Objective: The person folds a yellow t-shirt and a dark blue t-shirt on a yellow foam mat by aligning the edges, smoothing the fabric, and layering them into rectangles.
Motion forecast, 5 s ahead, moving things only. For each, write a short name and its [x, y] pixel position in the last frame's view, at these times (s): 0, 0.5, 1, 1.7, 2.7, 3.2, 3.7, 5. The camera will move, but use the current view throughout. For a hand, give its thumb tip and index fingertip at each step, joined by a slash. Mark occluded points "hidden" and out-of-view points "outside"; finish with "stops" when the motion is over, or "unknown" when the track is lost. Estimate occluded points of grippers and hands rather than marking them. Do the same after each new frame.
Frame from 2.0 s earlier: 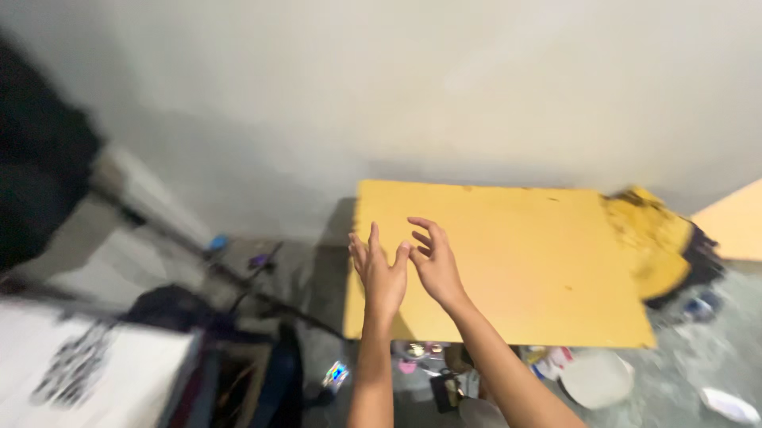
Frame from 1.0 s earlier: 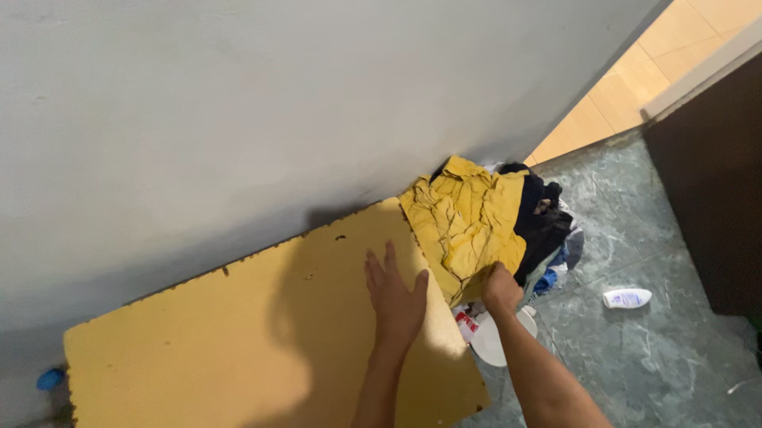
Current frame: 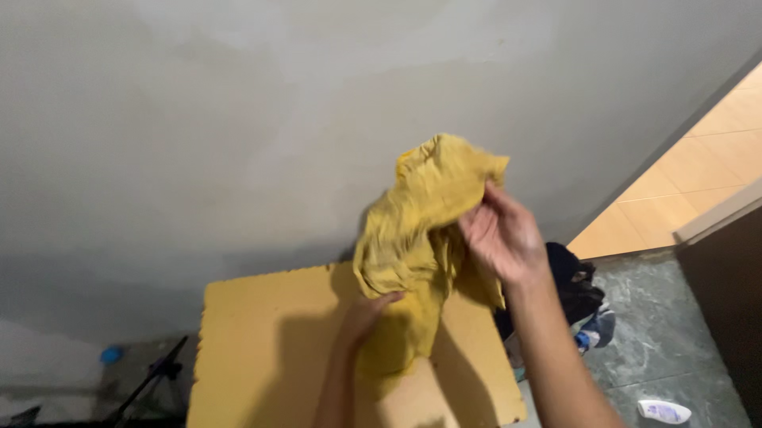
yellow t-shirt: [417, 232] [329, 313] [312, 326] [297, 325] [293, 319] [368, 331] [350, 365] [388, 291]
left hand: [399, 294]/[400, 291] [335, 362]/[320, 350] [306, 344]/[308, 337] [267, 283]/[278, 281] [244, 287]/[246, 284] [390, 339]/[357, 270] [365, 303]/[377, 304] [354, 294]/[361, 264]
right hand: [492, 176]/[467, 172] [376, 366]/[389, 353] [375, 328]/[377, 329] [343, 330]/[352, 297] [355, 327]/[355, 304] [403, 283]/[391, 286] [386, 336]/[383, 312] [395, 255]/[382, 249]

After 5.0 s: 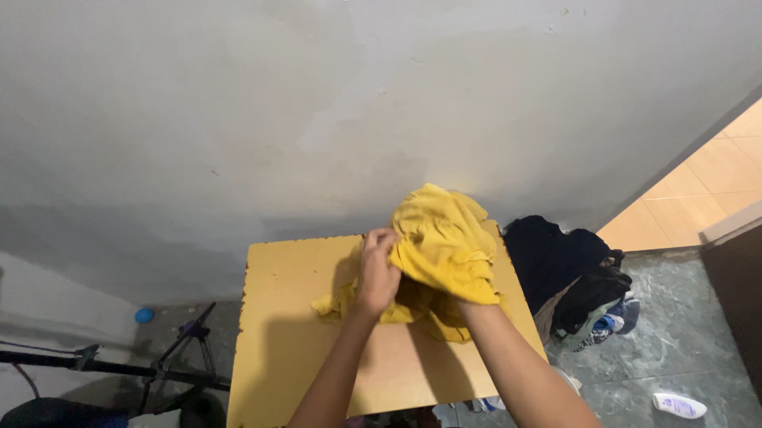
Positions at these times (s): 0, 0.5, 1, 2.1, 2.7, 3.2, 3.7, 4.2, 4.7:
yellow t-shirt: [438, 256] [455, 274] [449, 278] [399, 307] [425, 267] [427, 312] [443, 259] [419, 281] [379, 291]
left hand: [390, 264]/[400, 234] [419, 306]/[411, 264] [402, 292]/[393, 254] [367, 282]/[350, 257] [356, 248]/[349, 217] [435, 258]/[419, 274] [406, 261]/[413, 243] [398, 256]/[397, 248] [357, 263]/[312, 232]
right hand: [434, 228]/[420, 222] [470, 216]/[456, 210] [478, 220]/[469, 216] [480, 217]/[478, 194] [487, 184]/[469, 190] [403, 290]/[399, 293] [429, 223]/[418, 221] [422, 235]/[414, 230] [448, 212]/[456, 209]

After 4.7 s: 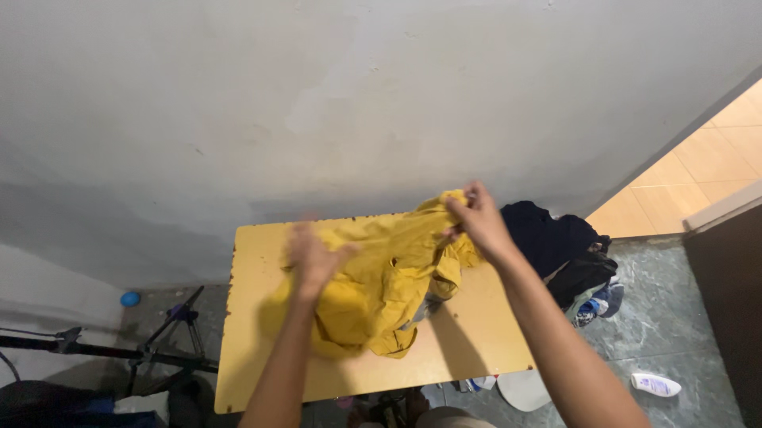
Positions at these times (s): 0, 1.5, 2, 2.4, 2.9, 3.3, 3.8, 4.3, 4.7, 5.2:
yellow t-shirt: [379, 276] [378, 290] [383, 299] [381, 276] [385, 286] [382, 169] [384, 279] [404, 286] [398, 223] [410, 286]
left hand: [357, 249]/[312, 217] [377, 295]/[370, 280] [354, 302]/[354, 296] [296, 227]/[292, 226] [294, 271]/[294, 270] [279, 205]/[265, 165] [284, 218]/[275, 175] [304, 273]/[306, 248] [284, 175]/[261, 127] [295, 325]/[293, 324]
right hand: [449, 197]/[457, 196] [421, 270]/[415, 261] [434, 283]/[427, 272] [475, 177]/[482, 175] [493, 247]/[481, 219] [528, 218]/[517, 201] [486, 203]/[484, 204] [497, 314]/[501, 313] [530, 177]/[527, 150] [509, 309]/[504, 308]

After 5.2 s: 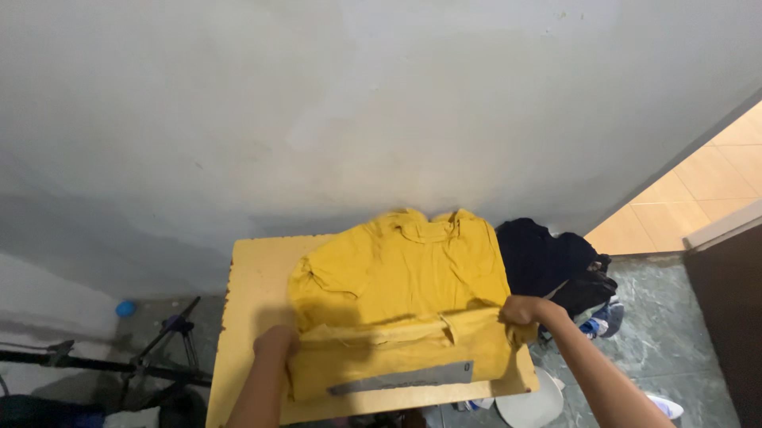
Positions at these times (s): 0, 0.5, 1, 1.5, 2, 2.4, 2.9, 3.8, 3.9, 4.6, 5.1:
yellow t-shirt: [405, 303] [464, 210] [433, 264] [391, 268] [380, 281] [370, 268] [379, 261] [378, 287] [379, 284] [355, 263] [379, 315]
left hand: [289, 344]/[287, 343] [386, 174]/[397, 175] [290, 254]/[351, 258] [281, 270]/[294, 273] [301, 320]/[317, 325] [257, 323]/[263, 325] [254, 298]/[255, 309] [245, 329]/[250, 350] [240, 317]/[250, 335] [161, 328]/[186, 325] [223, 415]/outside
right hand: [504, 325]/[500, 325] [623, 200]/[614, 196] [339, 278]/[335, 253] [437, 281]/[431, 261] [503, 244]/[498, 236] [548, 224]/[539, 208] [532, 253]/[529, 253] [517, 326]/[515, 324] [512, 299]/[506, 299] [555, 260]/[535, 238] [576, 362]/[545, 332]

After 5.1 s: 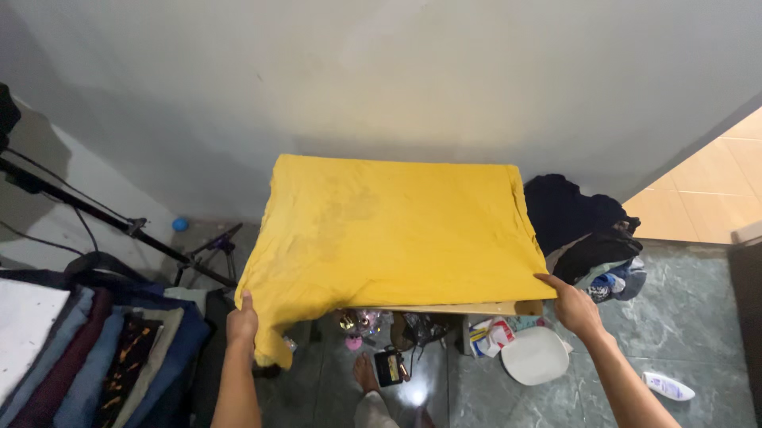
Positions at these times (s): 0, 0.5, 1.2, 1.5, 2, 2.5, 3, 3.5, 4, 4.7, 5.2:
yellow t-shirt: [391, 235] [390, 232] [398, 213] [394, 215] [394, 156] [372, 151] [387, 143] [382, 166] [375, 157] [382, 154] [395, 122]
left hand: [247, 292]/[249, 315] [258, 265]/[274, 266] [284, 239]/[270, 242] [273, 238]/[265, 245] [220, 132]/[218, 134] [176, 100]/[178, 103] [251, 144]/[244, 142] [209, 125]/[212, 128] [180, 108]/[188, 111] [180, 115]/[184, 120] [210, 90]/[225, 92]
right hand: [564, 304]/[540, 276] [544, 269]/[538, 261] [494, 250]/[527, 241] [523, 245]/[534, 251] [566, 152]/[553, 158] [582, 127]/[573, 126] [579, 127]/[566, 125] [584, 160]/[578, 155] [571, 154]/[570, 128] [601, 137]/[602, 126] [606, 114]/[619, 107]

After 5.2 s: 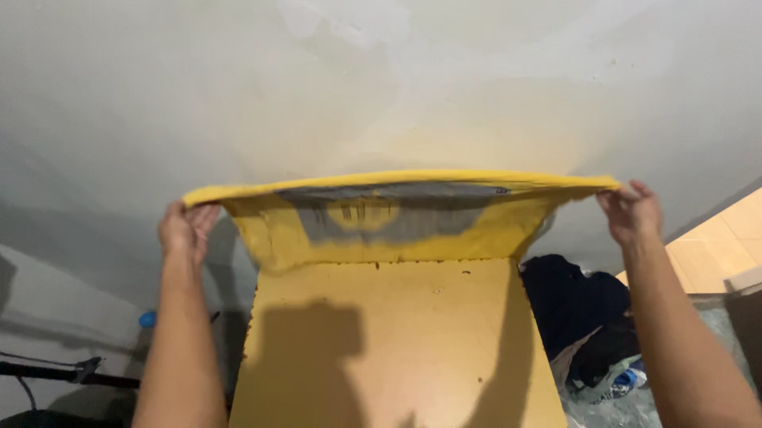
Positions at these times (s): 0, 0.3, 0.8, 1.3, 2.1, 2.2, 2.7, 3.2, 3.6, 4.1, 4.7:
yellow t-shirt: [393, 218] [393, 254] [397, 306] [401, 311] [409, 317] [412, 319] [392, 314] [392, 310] [399, 308] [409, 326] [402, 332]
left hand: [178, 203]/[196, 200] [190, 282]/[209, 276] [250, 354]/[235, 356] [397, 338]/[382, 314] [312, 297]/[303, 285] [315, 284]/[302, 275] [311, 266]/[306, 270] [330, 296]/[319, 277] [360, 314]/[345, 290] [389, 367]/[363, 336] [400, 274]/[387, 251]
right hand: [618, 192]/[629, 181] [616, 257]/[610, 257] [569, 341]/[569, 334] [414, 347]/[423, 321] [397, 317]/[395, 297] [363, 303]/[361, 285] [342, 292]/[354, 287] [325, 303]/[328, 278] [413, 300]/[427, 276] [462, 360]/[485, 331] [452, 265]/[462, 244]

